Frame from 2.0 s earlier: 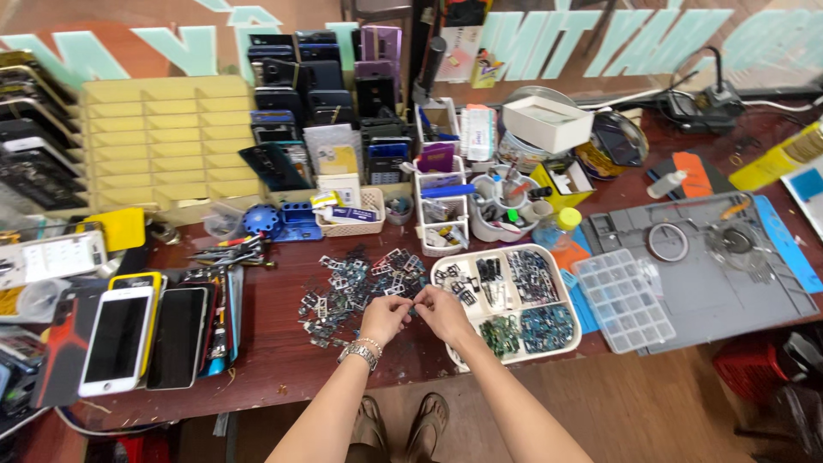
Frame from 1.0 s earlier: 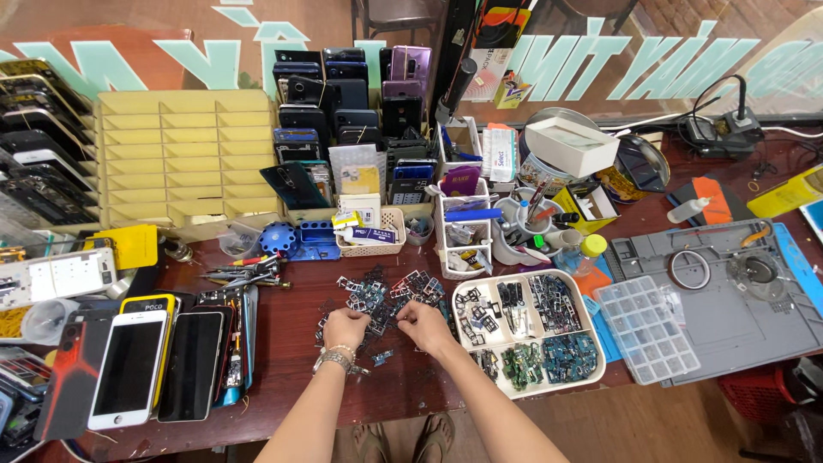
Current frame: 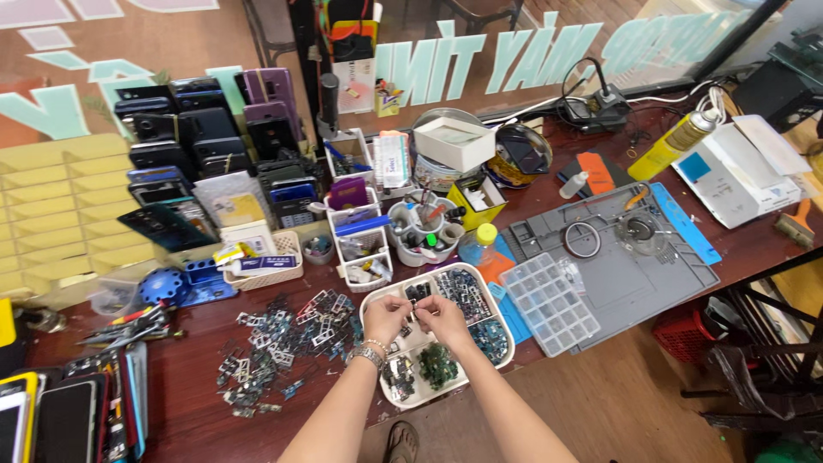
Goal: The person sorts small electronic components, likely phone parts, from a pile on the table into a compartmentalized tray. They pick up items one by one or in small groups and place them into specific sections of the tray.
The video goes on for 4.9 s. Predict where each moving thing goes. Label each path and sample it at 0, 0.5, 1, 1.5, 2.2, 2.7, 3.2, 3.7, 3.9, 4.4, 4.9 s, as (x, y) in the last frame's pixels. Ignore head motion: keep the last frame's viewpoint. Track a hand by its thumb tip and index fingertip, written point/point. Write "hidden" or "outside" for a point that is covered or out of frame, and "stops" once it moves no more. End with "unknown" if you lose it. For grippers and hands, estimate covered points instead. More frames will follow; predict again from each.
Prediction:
small silver SIM tray: (413, 309) (457, 288) hidden hidden hidden hidden hidden hidden hidden hidden hidden
small metal SIM tray frame: hidden hidden hidden hidden (330, 343) (337, 320) (431, 308) (451, 302) hidden hidden hidden
left hand: (409, 305)/(408, 306) (436, 309)/(441, 304) (399, 307)/(404, 302) (321, 335)/(321, 331) (320, 341)/(316, 341) (336, 323)/(334, 323) (425, 314)/(425, 311) (439, 320)/(443, 310) (418, 310)/(418, 307) (318, 345)/(315, 346) (320, 355)/(319, 353)
right hand: (418, 312)/(418, 310) (460, 299)/(460, 289) (409, 299)/(410, 292) (348, 335)/(347, 329) (336, 343)/(336, 335) (342, 324)/(341, 323) (438, 308)/(440, 301) (454, 301)/(459, 296) (423, 299)/(426, 295) (352, 349)/(350, 342) (339, 364)/(343, 347)

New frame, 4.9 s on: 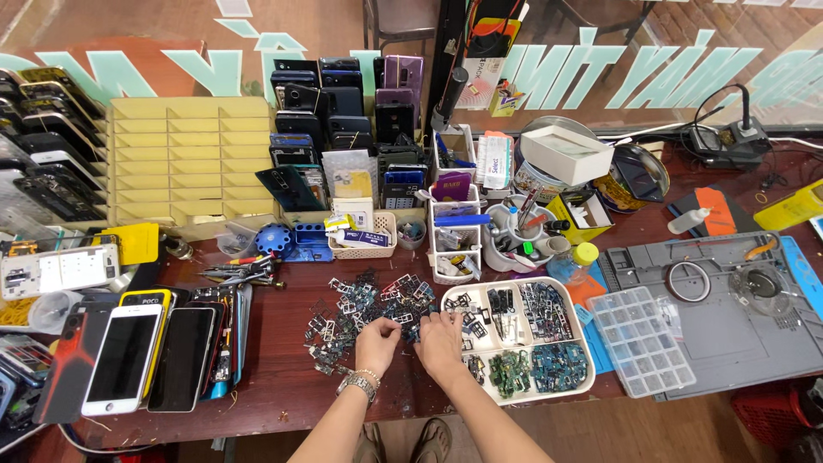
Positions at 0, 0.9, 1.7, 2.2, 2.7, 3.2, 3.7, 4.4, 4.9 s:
small blue circuit board: (418, 332) (488, 337) (565, 370) hidden hidden hidden hidden hidden hidden
narrow blue circuit board: hidden (404, 349) (404, 349) (404, 349) (404, 349) (397, 345) (431, 319) (551, 342) (553, 350)
left hand: (398, 331)/(397, 329) (481, 330)/(482, 327) (534, 363)/(536, 358) (474, 326)/(477, 323) (381, 320)/(380, 317) (382, 343)/(379, 337) (422, 320)/(423, 322) (527, 346)/(529, 347) (526, 353)/(527, 348)
right hand: (417, 345)/(424, 329) (494, 342)/(492, 340) (566, 376)/(570, 369) (491, 337)/(497, 332) (422, 326)/(423, 318) (402, 353)/(407, 340) (430, 324)/(435, 313) (557, 349)/(562, 341) (554, 351)/(560, 345)

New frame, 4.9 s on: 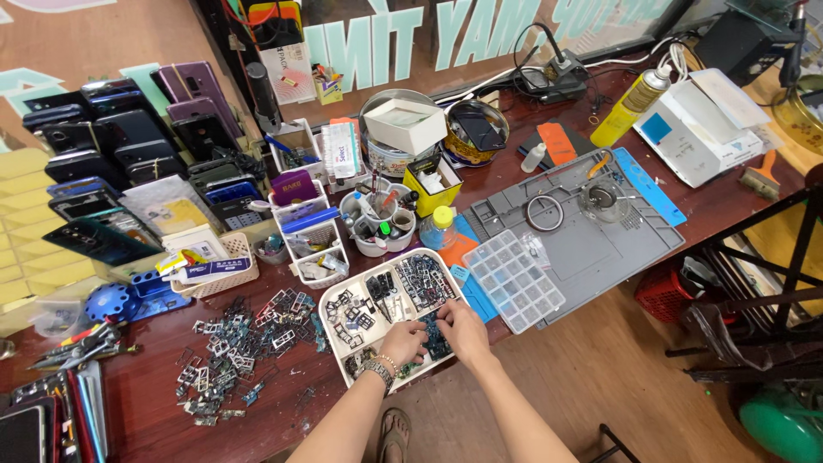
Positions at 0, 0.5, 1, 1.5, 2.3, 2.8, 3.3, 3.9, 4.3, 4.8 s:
white SIM tray frame: hidden hidden hidden hidden (235, 327) (278, 323) (350, 327) hidden hidden hidden
left hand: (423, 332)/(426, 327) (380, 319)/(386, 317) (303, 334)/(309, 329) (216, 351)/(217, 351) (216, 346)/(218, 343) (272, 325)/(276, 324) (345, 332)/(350, 332) (294, 331)/(301, 328) (236, 347)/(237, 343) (239, 345)/(243, 341)
right hand: (440, 325)/(445, 317) (385, 319)/(388, 315) (317, 330)/(320, 325) (246, 354)/(246, 347) (239, 332)/(244, 327) (284, 326)/(283, 319) (356, 327)/(353, 320) (300, 330)/(297, 321) (268, 348)/(266, 333) (265, 342)/(270, 335)

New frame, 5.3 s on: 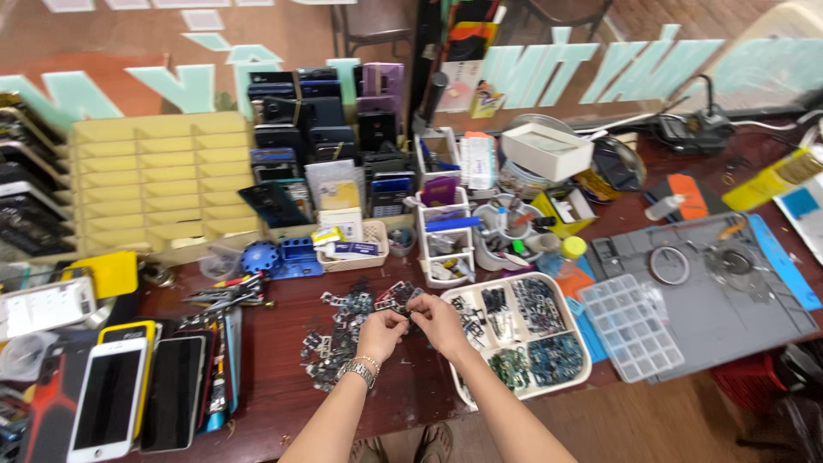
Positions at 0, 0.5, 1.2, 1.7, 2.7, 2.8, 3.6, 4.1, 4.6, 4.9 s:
black SIM tray: (403, 313) (487, 309) (552, 290) hidden hidden hidden hidden hidden hidden hidden
small dark metal bracket: hidden hidden hidden hidden (384, 347) (385, 347) (472, 318) (551, 315) hidden hidden
left hand: (404, 321)/(405, 323) (481, 308)/(478, 299) (534, 313)/(533, 302) (481, 303)/(482, 297) (364, 352)/(363, 350) (365, 355)/(365, 351) (465, 320)/(465, 317) (523, 331)/(524, 325) (451, 316)/(452, 314) (388, 329)/(385, 327)
right hand: (413, 316)/(412, 307) (492, 317)/(494, 312) (554, 295)/(557, 286) (494, 300)/(495, 299) (388, 366)/(390, 354) (389, 364)/(391, 352) (477, 323)/(477, 319) (553, 319)/(557, 311) (465, 315)/(467, 311) (420, 335)/(416, 328)

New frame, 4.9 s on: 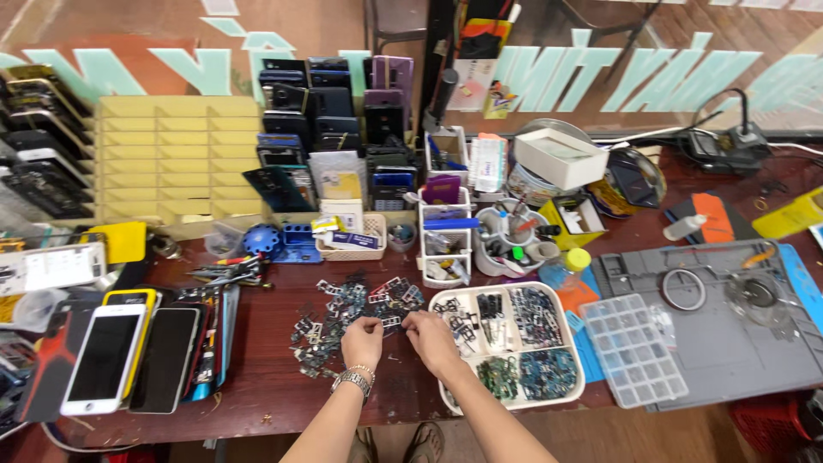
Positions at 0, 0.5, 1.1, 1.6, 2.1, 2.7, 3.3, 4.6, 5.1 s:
dark SIM tray frame: hidden hidden (395, 317) (394, 314) (422, 308) (517, 319) hidden hidden hidden
left hand: (380, 323)/(378, 321) (362, 321)/(357, 315) (363, 310)/(356, 310) (385, 316)/(384, 310) (419, 319)/(418, 313) (511, 331)/(509, 325) (441, 311)/(442, 313) (380, 314)/(386, 315) (399, 307)/(400, 307)
right hand: (409, 333)/(406, 325) (397, 329)/(398, 321) (399, 326)/(403, 318) (401, 318)/(405, 317) (426, 314)/(424, 308) (520, 317)/(524, 315) (453, 312)/(455, 304) (411, 308)/(418, 298) (398, 320)/(411, 311)

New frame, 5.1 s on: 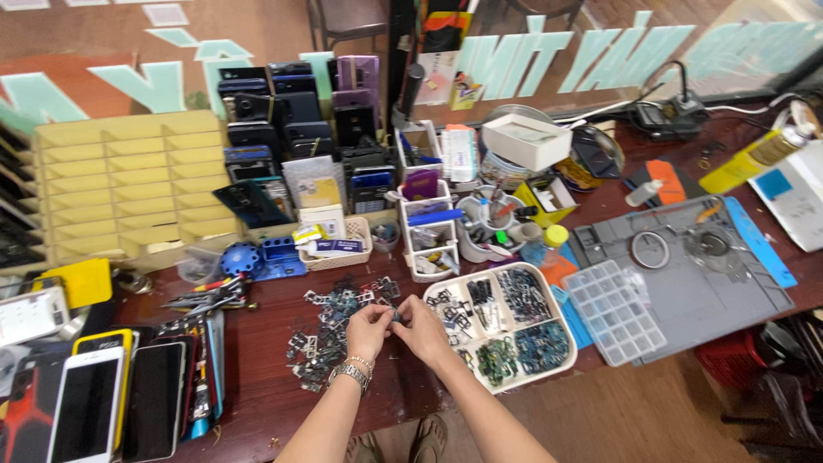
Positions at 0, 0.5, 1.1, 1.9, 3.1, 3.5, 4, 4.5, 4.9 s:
small teal circuit board: (396, 315) (487, 327) (553, 342) hidden hidden hidden hidden hidden hidden
small black and gold phone part: hidden hidden hidden hidden (381, 327) (383, 316) (434, 321) (457, 344) hidden
left hand: (391, 311)/(393, 311) (481, 324)/(481, 320) (520, 340)/(519, 337) (451, 320)/(457, 317) (367, 329)/(371, 324) (378, 316)/(379, 314) (430, 324)/(431, 324) (444, 346)/(444, 342) (437, 341)/(438, 336)
right hand: (393, 324)/(406, 313) (492, 331)/(493, 324) (554, 351)/(558, 341) (463, 322)/(466, 320) (384, 328)/(392, 321) (387, 324)/(396, 317) (438, 322)/(437, 319) (468, 353)/(470, 346) (448, 338)/(453, 334)

